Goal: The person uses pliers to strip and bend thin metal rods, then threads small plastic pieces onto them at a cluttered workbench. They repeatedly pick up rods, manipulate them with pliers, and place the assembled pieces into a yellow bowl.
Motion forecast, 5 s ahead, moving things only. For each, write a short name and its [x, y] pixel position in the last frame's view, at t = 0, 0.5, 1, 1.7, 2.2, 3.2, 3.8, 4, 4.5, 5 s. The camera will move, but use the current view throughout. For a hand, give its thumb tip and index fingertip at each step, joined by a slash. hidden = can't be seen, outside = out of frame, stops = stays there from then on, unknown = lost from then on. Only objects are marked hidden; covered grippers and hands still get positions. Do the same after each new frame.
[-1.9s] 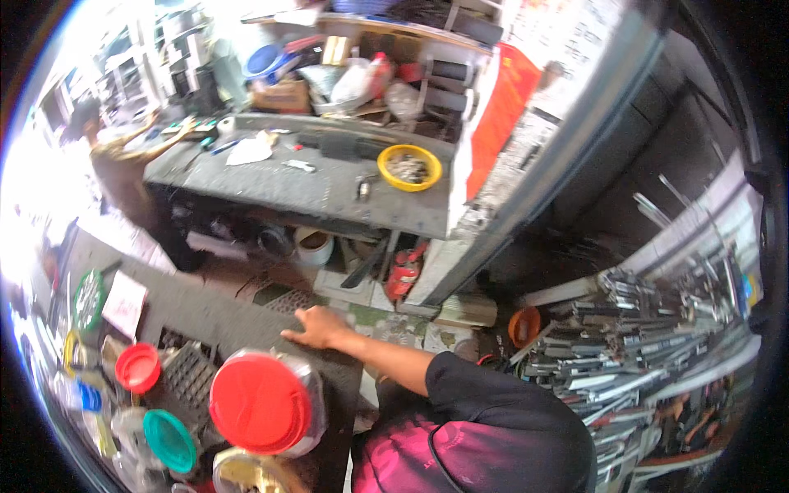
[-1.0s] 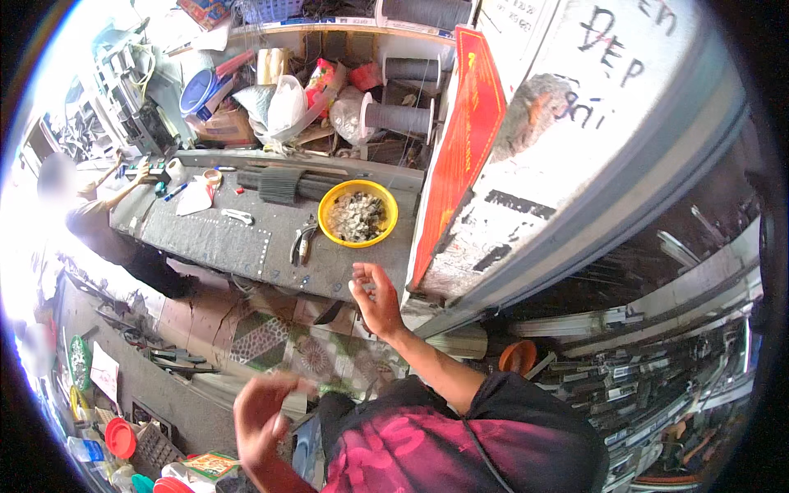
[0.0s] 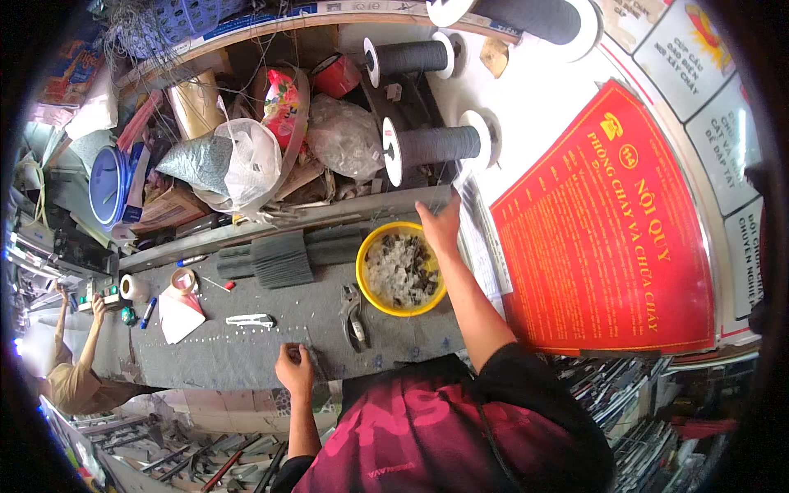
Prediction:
silver utility knife: [250, 320] [250, 320] [250, 320] [250, 320] [250, 320] [250, 320] [250, 320] [250, 320] [254, 316] [391, 336]
thin grey cord strands: hidden hidden [435, 227] [447, 354] [372, 376] [400, 348] [379, 350] [372, 338] [356, 357] [336, 340]
left hand: [302, 348]/[298, 351] [303, 348]/[299, 350] [301, 349]/[295, 348] [429, 359]/[438, 366] [321, 391]/[327, 391] [390, 356]/[398, 352] [374, 361]/[375, 358] [366, 353]/[368, 350] [355, 357]/[357, 356] [326, 354]/[331, 355]
right hand: [420, 202]/[449, 190] [382, 169]/[390, 163] [441, 236]/[432, 247] [493, 322]/[468, 339] [411, 343]/[399, 359] [395, 358]/[385, 360] [370, 373]/[374, 374] [346, 395]/[356, 385] [264, 318]/[263, 305] [400, 350]/[390, 340]

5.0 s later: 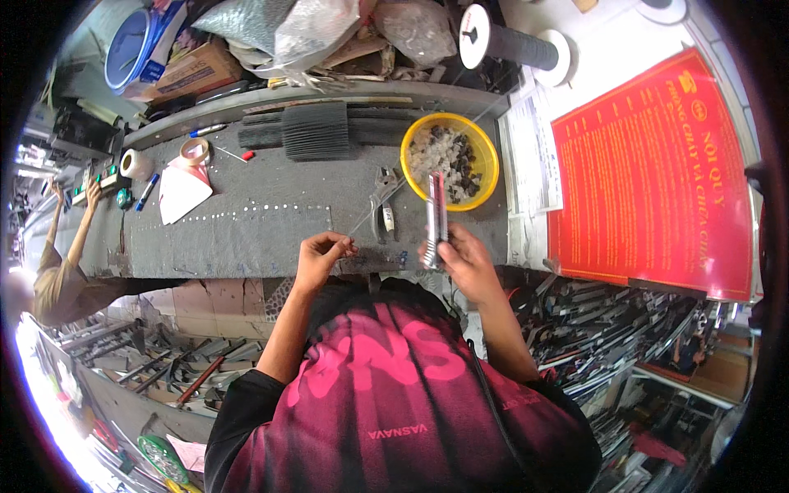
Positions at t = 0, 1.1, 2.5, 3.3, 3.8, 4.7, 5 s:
silver utility knife: [435, 222] [404, 255] [397, 247] [422, 251] [523, 244] [495, 201] [494, 205]
thin grey cord strands: [360, 227] [357, 234] [385, 193] [404, 191] [394, 195] [388, 194] [388, 204]
left hand: [346, 241]/[350, 244] [340, 251]/[344, 256] [375, 212]/[369, 218] [392, 204]/[388, 209] [351, 183]/[345, 192] [343, 191]/[340, 203] [365, 200]/[361, 207]
right hand: [442, 241]/[429, 230] [407, 266]/[417, 269] [401, 258]/[401, 272] [429, 247]/[413, 270] [537, 248]/[501, 242] [490, 213]/[505, 200] [453, 217]/[457, 201]

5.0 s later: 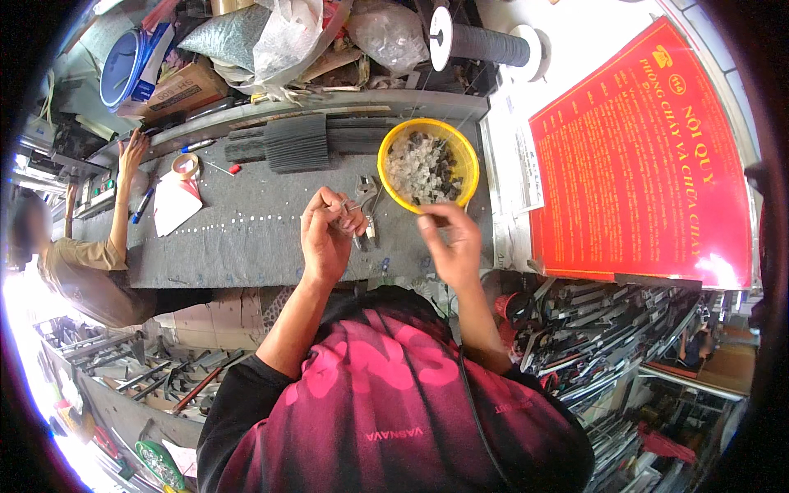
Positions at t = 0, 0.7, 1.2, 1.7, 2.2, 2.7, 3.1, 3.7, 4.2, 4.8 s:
thin grey cord strands: [359, 210] [361, 219] [398, 229] [415, 244] [401, 214] [392, 215] [394, 218] [402, 223] [400, 206] [376, 203]
small dark plastic piece: hidden [352, 225] [364, 220] [378, 215] [395, 208] [387, 218] [393, 224] [397, 228] [389, 213] [368, 199]
left hand: [336, 207]/[333, 214] [341, 223]/[345, 228] [245, 305]/[231, 303] [416, 257]/[415, 241] [394, 222]/[402, 216] [386, 230]/[394, 226] [390, 233]/[397, 227] [395, 236]/[402, 232] [388, 231]/[394, 223] [360, 211]/[375, 201]
right hand: [428, 221]/[432, 205] [373, 221]/[376, 214] [401, 230]/[405, 229] [420, 246]/[426, 237] [416, 232]/[426, 220] [407, 224]/[409, 212] [403, 223]/[407, 211] [404, 224]/[414, 216] [416, 206]/[416, 193] [380, 230]/[387, 222]

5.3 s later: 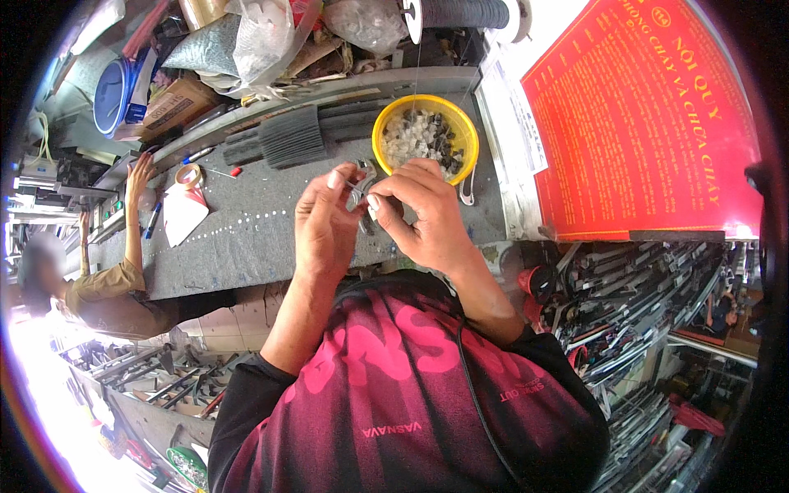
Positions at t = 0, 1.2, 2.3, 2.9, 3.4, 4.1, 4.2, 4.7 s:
thin grey cord strands: [356, 191] [406, 248] [371, 280] [342, 290] [286, 288] [253, 282] [256, 287] [234, 301]
left hand: [329, 180]/[341, 175] [398, 247]/[396, 247] [322, 266]/[324, 262] [281, 282]/[282, 278] [205, 271]/[204, 269] [177, 284]/[177, 283] [178, 287]/[178, 286] [171, 301]/[169, 302]
right hand: [373, 203]/[380, 197] [413, 251]/[416, 247] [426, 304]/[432, 306] [404, 330]/[406, 328] [427, 306]/[441, 312] [448, 298]/[452, 304] [428, 315]/[434, 321] [453, 307]/[461, 314]

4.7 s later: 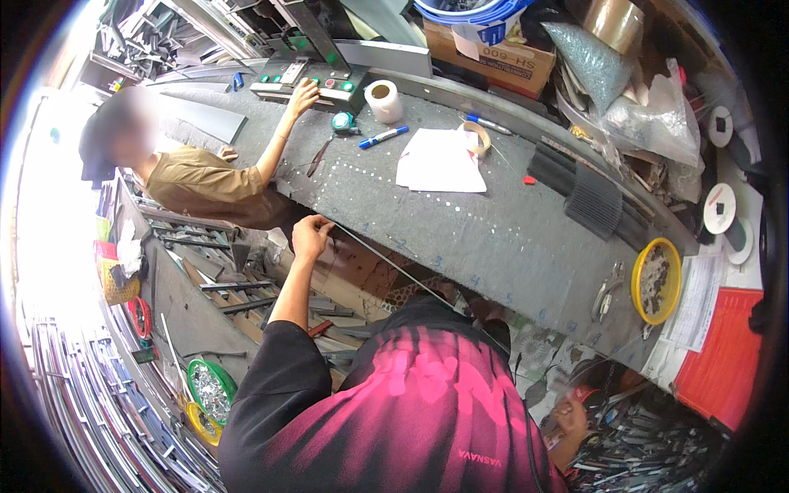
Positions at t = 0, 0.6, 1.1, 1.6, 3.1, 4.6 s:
thin grey cord strands: [413, 279] [520, 320] [526, 321] [528, 323] [579, 338] [520, 343]
left hand: [331, 225]/[326, 223] [313, 215]/[307, 212] [310, 210]/[303, 210] [303, 220]/[296, 218] [552, 325]/[540, 319] [494, 310]/[485, 304]
right hand: [570, 394]/[571, 403] [629, 368]/[623, 371] [635, 380]/[634, 379] [635, 374]/[632, 377] [600, 347]/[601, 351] [538, 372]/[538, 379]

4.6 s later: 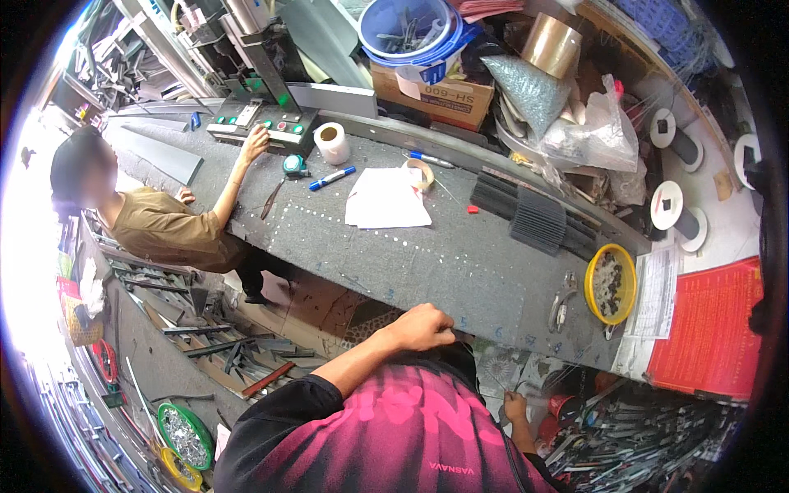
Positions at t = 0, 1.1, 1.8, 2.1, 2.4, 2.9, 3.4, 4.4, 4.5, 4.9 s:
thin grey cord strands: [482, 364] [444, 349] [430, 344] [436, 339] [471, 351] [470, 348] [461, 344] [449, 341] [447, 343] [458, 337]
left hand: [450, 334]/[440, 330] [327, 249]/[315, 256] [293, 264]/[287, 264] [275, 258]/[271, 256] [264, 254]/[258, 249] [262, 257]/[258, 257] [266, 254]/[263, 260] [259, 260]/[255, 255] [265, 265]/[259, 260] [276, 258]/[275, 266]
right hand: [506, 389]/[507, 396] [540, 406]/[532, 417] [572, 406]/[571, 412] [601, 390]/[596, 399] [604, 384]/[602, 392] [607, 376]/[606, 381] [607, 383]/[606, 390] [618, 386]/[613, 385] [618, 385]/[613, 384] [615, 379]/[611, 381]

